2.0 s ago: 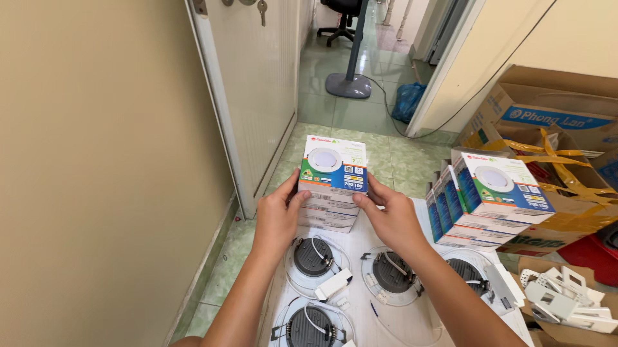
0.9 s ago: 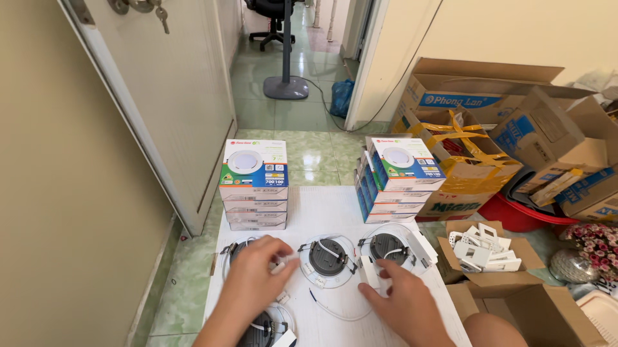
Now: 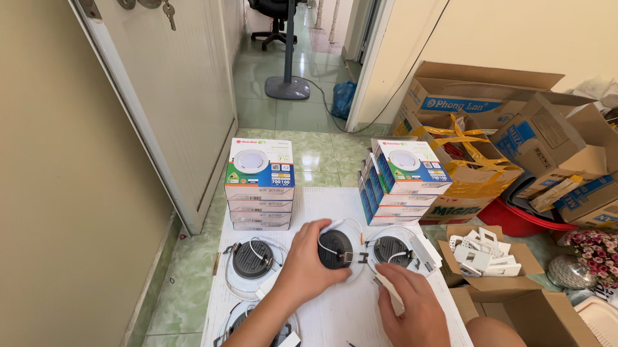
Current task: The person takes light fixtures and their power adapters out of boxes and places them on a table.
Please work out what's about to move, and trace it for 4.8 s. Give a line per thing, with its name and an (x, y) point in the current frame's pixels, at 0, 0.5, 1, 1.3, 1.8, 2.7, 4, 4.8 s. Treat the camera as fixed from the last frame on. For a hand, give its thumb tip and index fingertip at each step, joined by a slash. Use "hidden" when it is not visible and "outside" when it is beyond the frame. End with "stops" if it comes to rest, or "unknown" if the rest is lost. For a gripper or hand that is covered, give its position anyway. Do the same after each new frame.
round white LED downlight: (337, 251) (349, 262) (364, 229) (362, 199) (351, 212) (362, 208) (365, 219) (366, 220)
left hand: (348, 273)/(331, 224) (363, 285)/(344, 229) (331, 235)/(330, 218) (328, 205)/(322, 197) (321, 221)/(314, 211) (328, 218)/(325, 198) (334, 229)/(329, 223) (336, 230)/(328, 218)
right hand: (385, 288)/(378, 267) (382, 280)/(373, 266) (394, 243)/(396, 231) (396, 213)/(393, 195) (385, 226)/(382, 208) (390, 226)/(391, 207) (397, 222)/(385, 219) (398, 227)/(394, 217)

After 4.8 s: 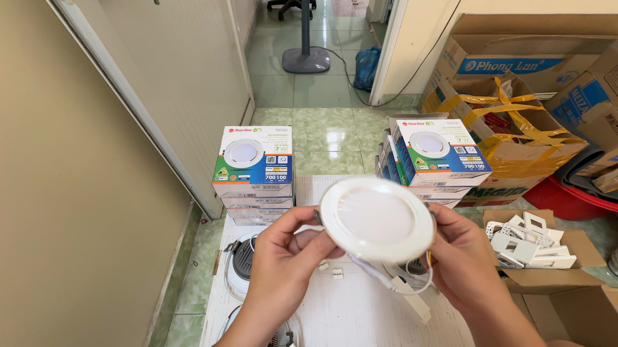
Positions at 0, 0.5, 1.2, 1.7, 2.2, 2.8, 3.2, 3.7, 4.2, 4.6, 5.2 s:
round white LED downlight: (377, 219) (379, 223) (375, 258) (380, 223) (383, 232) (393, 251) (383, 224) (366, 220) (361, 221) (372, 215) (363, 220)
left hand: (336, 235)/(328, 219) (336, 242)/(326, 211) (371, 271)/(359, 247) (335, 237)/(319, 198) (345, 244)/(333, 228) (380, 271)/(360, 262) (348, 244)/(344, 221) (327, 230)/(321, 226) (335, 235)/(316, 222) (346, 248)/(327, 203) (336, 241)/(310, 192)
right hand: (418, 225)/(414, 211) (415, 236)/(410, 206) (351, 272)/(352, 248) (416, 236)/(411, 209) (424, 245)/(427, 217) (429, 258)/(428, 233) (430, 221)/(415, 192) (413, 226)/(405, 228) (406, 226)/(394, 221) (418, 228)/(421, 206) (412, 229)/(406, 205)

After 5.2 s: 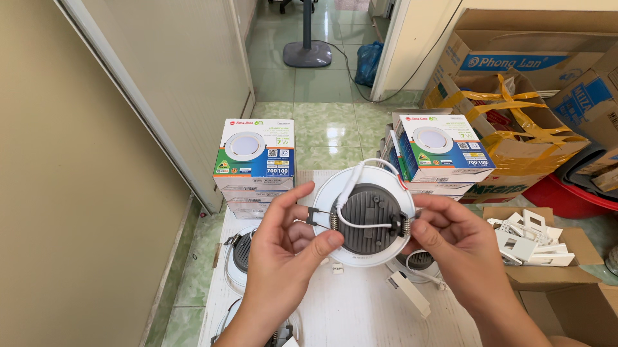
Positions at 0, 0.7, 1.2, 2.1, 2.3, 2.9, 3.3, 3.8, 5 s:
round white LED downlight: (364, 216) (372, 217) (369, 217) (360, 213) (360, 218) (370, 232) (358, 206) (367, 217) (359, 214)
left hand: (338, 236)/(311, 187) (315, 218)/(327, 204) (320, 220)/(325, 204) (336, 240)/(322, 206) (367, 276)/(347, 208) (393, 288)/(373, 224) (325, 227)/(315, 207) (333, 233)/(324, 198) (323, 224)/(315, 193)
right hand: (414, 225)/(408, 201) (430, 217)/(412, 199) (428, 214)/(408, 199) (399, 229)/(390, 224) (384, 239)/(376, 239) (368, 253)/(362, 243) (399, 226)/(390, 217) (397, 256)/(401, 237) (393, 233)/(396, 215)

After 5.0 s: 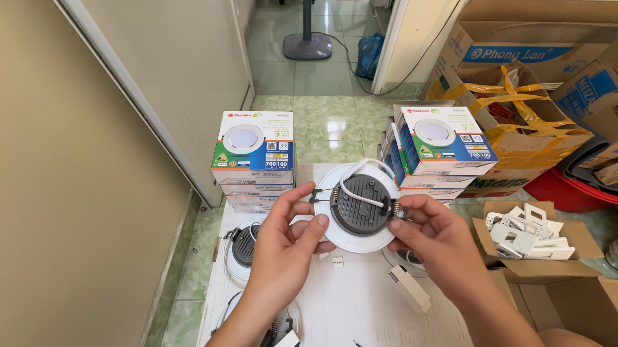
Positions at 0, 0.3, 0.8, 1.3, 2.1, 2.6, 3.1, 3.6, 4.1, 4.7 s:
round white LED downlight: (359, 206) (349, 206) (343, 217) (335, 230) (326, 218) stops
white power adapter with cable: (409, 287) (409, 287) (409, 287) (409, 287) (394, 269) (358, 212) (341, 225) (360, 221) (353, 218) (358, 221)
left hand: (323, 217)/(315, 186) (324, 238)/(314, 233) (341, 288)/(340, 266) (348, 308)/(341, 289) (357, 265)/(344, 275) (352, 231)/(367, 240) (360, 237)/(372, 227) (345, 229)/(370, 233) (353, 236)/(358, 203) (361, 242)/(356, 208)
right hand: (394, 226)/(397, 208) (380, 218)/(379, 206) (371, 222)/(368, 211) (366, 237)/(359, 222) (381, 282)/(400, 278) (361, 267)/(362, 242) (356, 256)/(380, 225) (347, 254)/(375, 230) (365, 248)/(357, 216) (382, 239)/(354, 227)

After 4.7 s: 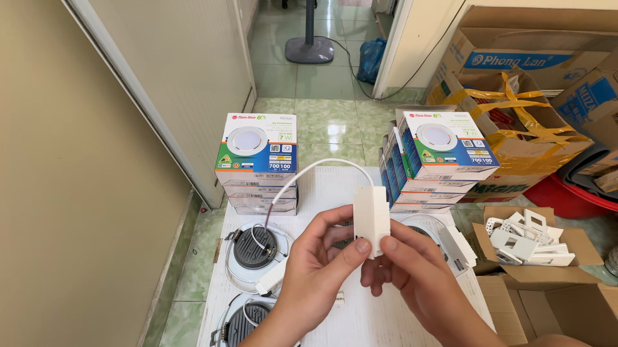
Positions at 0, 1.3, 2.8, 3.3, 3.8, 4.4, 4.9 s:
white power adapter with cable: (371, 221) (382, 221) (375, 227) (365, 223) (361, 227) (353, 227) (356, 230)
left hand: (365, 244)/(359, 210) (377, 255)/(367, 211) (359, 241)/(366, 211) (355, 236)/(353, 204) (362, 241)/(339, 207) (351, 235)/(343, 205) (348, 234)/(361, 236)
right hand: (385, 241)/(357, 229) (401, 237)/(362, 248) (358, 264)/(371, 226) (371, 250)/(371, 232) (357, 256)/(373, 234) (365, 249)/(351, 228) (346, 270)/(371, 241)

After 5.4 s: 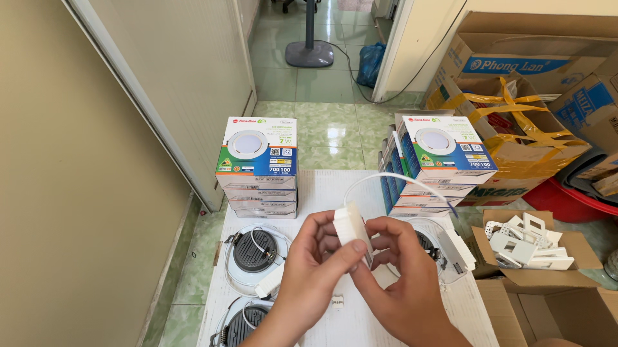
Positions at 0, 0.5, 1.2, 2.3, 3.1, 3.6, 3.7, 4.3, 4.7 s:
white power adapter with cable: (353, 234) (370, 248) (376, 235) (345, 222) (338, 257) (335, 258) (334, 258) (329, 257) hidden
printed downlight box: (445, 148) (445, 148) (445, 148) (445, 148) (445, 148) (445, 148) (445, 148) (440, 147) (393, 259)
left hand: (361, 244)/(346, 219) (354, 238)/(360, 221) (366, 248)/(354, 215) (336, 232)/(336, 214) (323, 260)/(325, 254) (323, 271)/(329, 248) (325, 269)/(329, 240) (313, 247)/(304, 229) (379, 263)/(362, 236)
right hand: (356, 261)/(368, 226) (388, 248)/(371, 224) (380, 250)/(398, 230) (394, 238)/(390, 215) (395, 234)/(389, 228) (457, 187)/(489, 163) (449, 186)/(504, 145) (422, 171)/(468, 151) (366, 319)/(434, 275)

